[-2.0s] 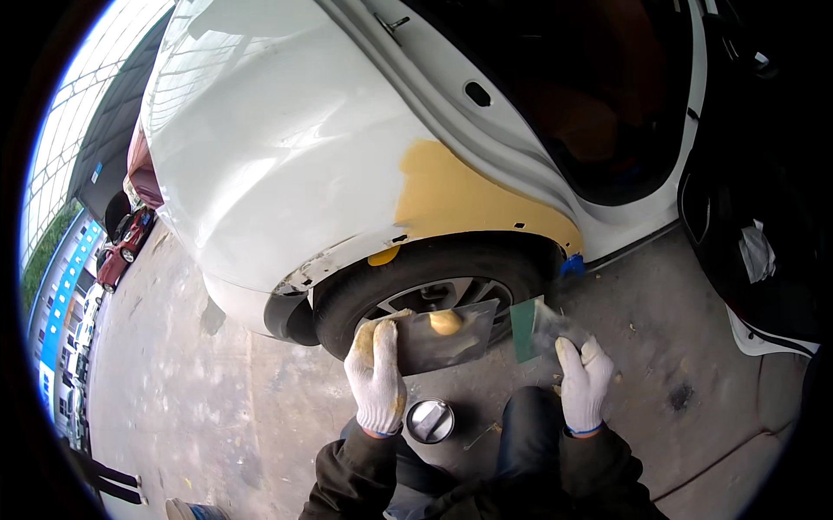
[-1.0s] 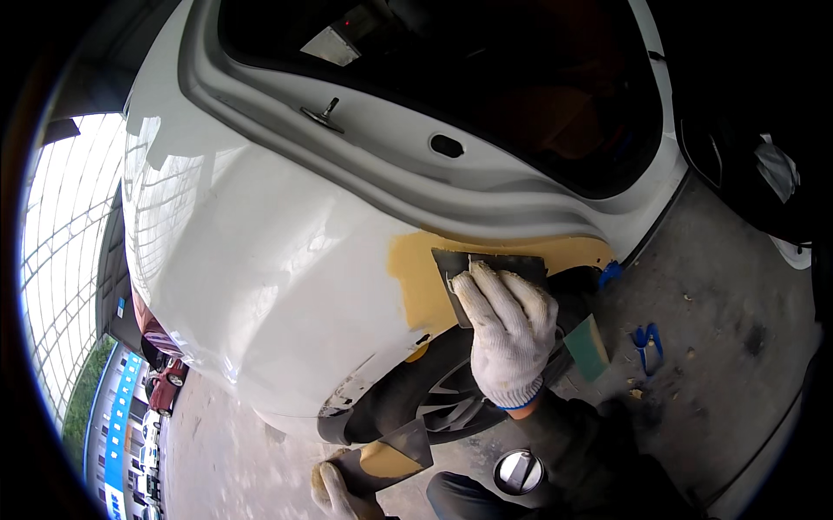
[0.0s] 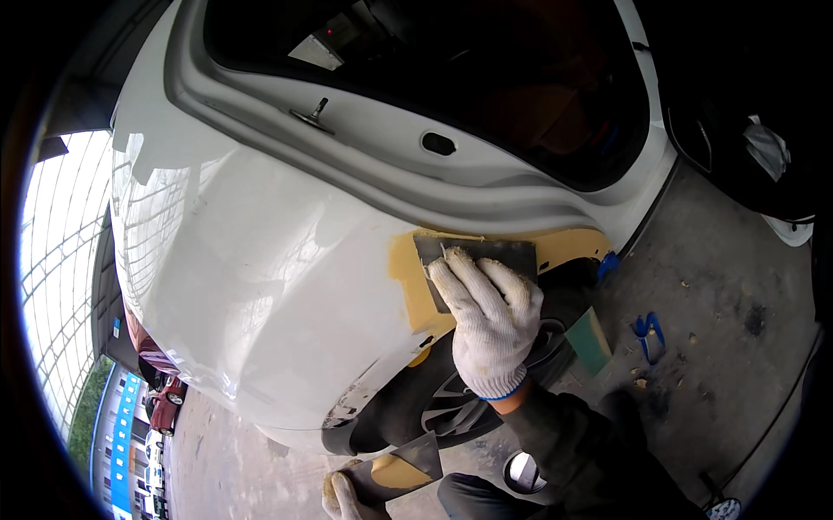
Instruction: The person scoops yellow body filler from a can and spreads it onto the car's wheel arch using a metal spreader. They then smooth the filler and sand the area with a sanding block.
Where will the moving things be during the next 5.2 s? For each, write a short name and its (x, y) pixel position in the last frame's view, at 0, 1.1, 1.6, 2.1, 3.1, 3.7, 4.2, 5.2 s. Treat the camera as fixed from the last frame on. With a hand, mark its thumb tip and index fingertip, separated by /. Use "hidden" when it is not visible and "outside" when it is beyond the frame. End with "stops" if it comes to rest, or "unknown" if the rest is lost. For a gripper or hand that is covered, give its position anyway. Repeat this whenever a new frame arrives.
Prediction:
rectangular metal filler spreader: (393, 469) (410, 475) (414, 475) (433, 446) (373, 442) (387, 444) (356, 438) (425, 460)
rectangular metal filler spreader: (474, 269) (500, 289) (526, 312) (488, 419) (431, 272) (457, 337) (453, 373) (434, 392)
left hand: (335, 477)/(344, 466) (350, 481)/(364, 471) (356, 480)/(367, 469) (373, 435)/(388, 427) (316, 462)/(333, 447) (331, 459)/(350, 444) (300, 450)/(324, 440) (362, 452)/(383, 444)
right hand: (453, 302)/(445, 268) (479, 318)/(473, 299) (516, 339)/(511, 320) (505, 405)/(481, 397) (432, 299)/(405, 263) (453, 374)/(431, 355) (482, 384)/(448, 372) (454, 421)/(431, 401)

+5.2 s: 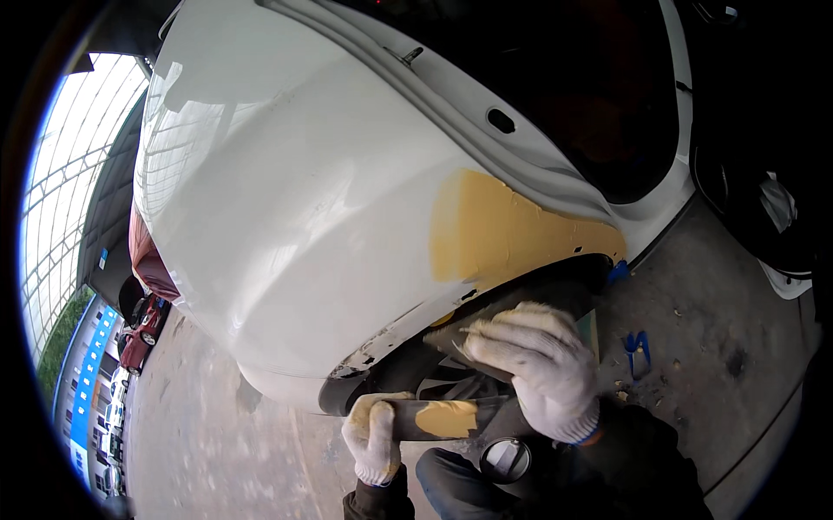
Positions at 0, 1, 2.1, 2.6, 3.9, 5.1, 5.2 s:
rectangular metal filler spreader: (442, 419) (412, 408) (412, 377) (411, 394) (421, 415) (541, 394) (529, 421)
rectangular metal filler spreader: (482, 341) (478, 289) (543, 291) (530, 230) (571, 255) (583, 335) (582, 355)
left hand: (380, 402)/(398, 398) (346, 401)/(365, 394) (338, 390)/(353, 375) (340, 399)/(352, 388) (363, 417)/(362, 405) (503, 421)/(505, 414) (493, 414)/(498, 407)
right hand: (496, 373)/(476, 349) (458, 329)/(447, 299) (529, 328)/(525, 298) (500, 259)/(501, 225) (549, 283)/(548, 262) (578, 359)/(574, 360) (587, 366)/(573, 345)

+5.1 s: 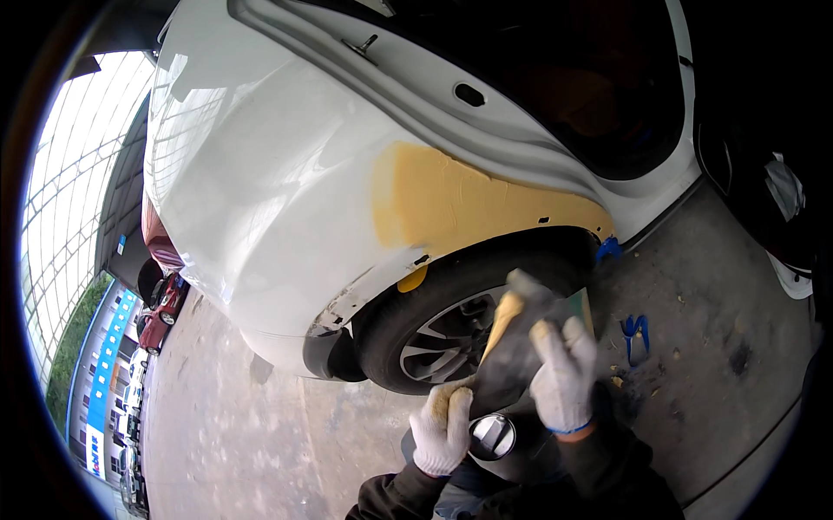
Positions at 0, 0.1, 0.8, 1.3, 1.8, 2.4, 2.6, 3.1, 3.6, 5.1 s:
rectangular metal filler spreader: (498, 368) (472, 398) (354, 330) (371, 326) (412, 318) (447, 343) (430, 346) (449, 371) (423, 376) (475, 355)
rectangular metal filler spreader: (536, 309) (528, 329) (476, 293) (496, 245) (531, 215) (469, 368) (488, 355) (498, 295) (480, 265) (505, 265)
left hand: (457, 391)/(463, 385) (445, 382)/(453, 377) (315, 357)/(328, 347) (320, 370)/(335, 361) (334, 369)/(349, 361) (393, 360)/(404, 363) (362, 355)/(378, 352) (406, 392)/(416, 386) (376, 401)/(383, 396) (382, 394)/(391, 388)
right hand: (530, 334)/(526, 335) (533, 341)/(519, 318) (480, 324)/(458, 304) (478, 274)/(465, 256) (517, 237)/(512, 217) (493, 379)/(468, 363) (508, 359)/(505, 343) (514, 310)/(510, 296) (461, 296)/(452, 279) (489, 290)/(482, 276)

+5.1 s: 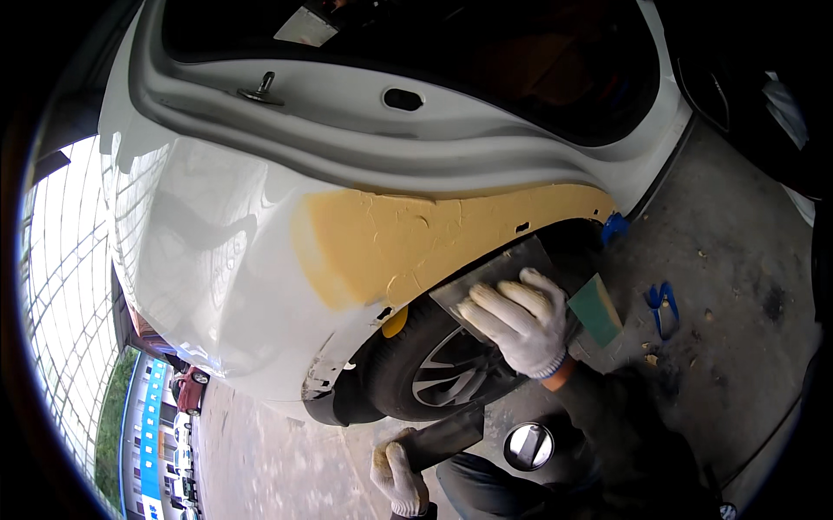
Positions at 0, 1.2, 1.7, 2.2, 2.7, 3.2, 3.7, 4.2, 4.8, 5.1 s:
rectangular metal filler spreader: (441, 439) (478, 519) outside (445, 474) (524, 452) stops
rectangular metal filler spreader: (491, 287) (574, 380) (562, 385) (555, 422) (546, 426) hidden hidden hidden hidden hidden
wide green plastic smoothing board: (595, 309) (595, 309) (595, 309) (595, 309) (595, 309) (592, 311) (593, 346) (494, 406) (327, 255) (332, 241)
left hand: (389, 446)/(401, 435) (499, 456)/(501, 447) (468, 460)/(488, 451) (450, 455)/(464, 449) (508, 454)/(507, 455) (474, 465)/(471, 466) (545, 423)/(509, 394) (463, 422)/(473, 382) (332, 339)/(320, 292) (341, 329)/(341, 280)
right hand: (479, 318)/(465, 307) (591, 384)/(583, 384) (554, 377)/(544, 370) (555, 405)/(553, 417) (549, 437)/(560, 434) (610, 318)/(617, 311) (607, 330)/(603, 332) (584, 388)/(572, 341) (412, 221)/(352, 202) (386, 220)/(344, 215)

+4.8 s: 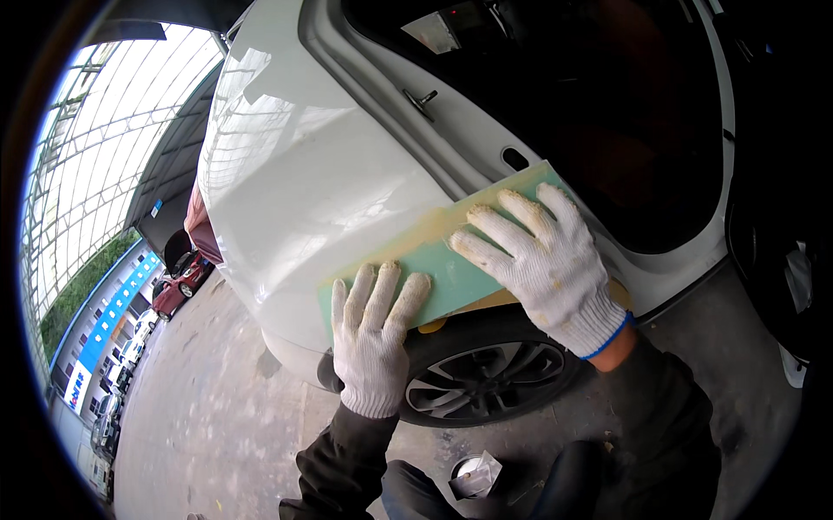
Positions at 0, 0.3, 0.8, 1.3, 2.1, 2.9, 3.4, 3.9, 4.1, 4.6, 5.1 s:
wide green plastic smoothing board: (445, 260) (443, 250) (474, 270) (515, 302) (503, 352) (475, 307) (469, 283) (472, 283) (461, 311) (481, 279) (475, 337)
left hand: (402, 316)/(418, 280) (404, 312)/(430, 278) (439, 331)/(466, 308) (489, 354)/(502, 340) (443, 350)/(466, 344) (426, 341)/(461, 317) (428, 311)/(451, 298) (433, 322)/(461, 302) (424, 346)/(445, 331) (444, 321)/(472, 299) (439, 378)/(457, 360)
right hand: (502, 262)/(474, 234) (483, 253)/(458, 237) (510, 284)/(500, 274) (542, 319)/(538, 311) (545, 374)/(540, 361) (524, 347)/(519, 315) (503, 327)/(502, 300) (507, 324)/(502, 301) (488, 344)/(486, 330) (518, 325)/(515, 301) (501, 363)/(498, 356)

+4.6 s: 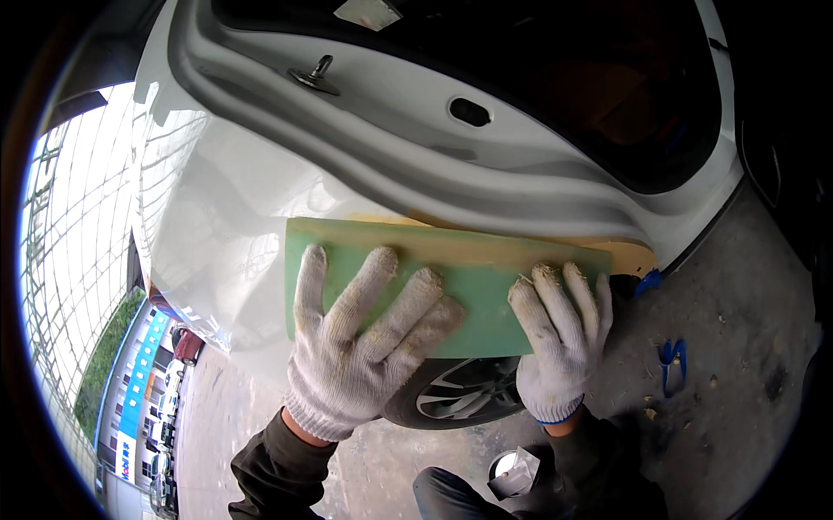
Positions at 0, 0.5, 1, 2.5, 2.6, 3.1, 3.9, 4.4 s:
wide green plastic smoothing board: (449, 289) (467, 360) (463, 313) (521, 431) (521, 442) (517, 442) (498, 398) (513, 371)
left hand: (419, 346)/(447, 315) (439, 403)/(455, 381) (433, 363)/(454, 328) (510, 482)/(519, 456) (510, 490)/(520, 464) (500, 491)/(511, 468) (468, 429)/(484, 412) (477, 418)/(498, 400)
right hand: (524, 326)/(514, 297) (515, 366)/(509, 360) (545, 347)/(534, 319) (588, 422)/(575, 401) (591, 435)/(578, 413) (586, 440)/(577, 418) (565, 407)/(556, 375) (571, 381)/(561, 351)

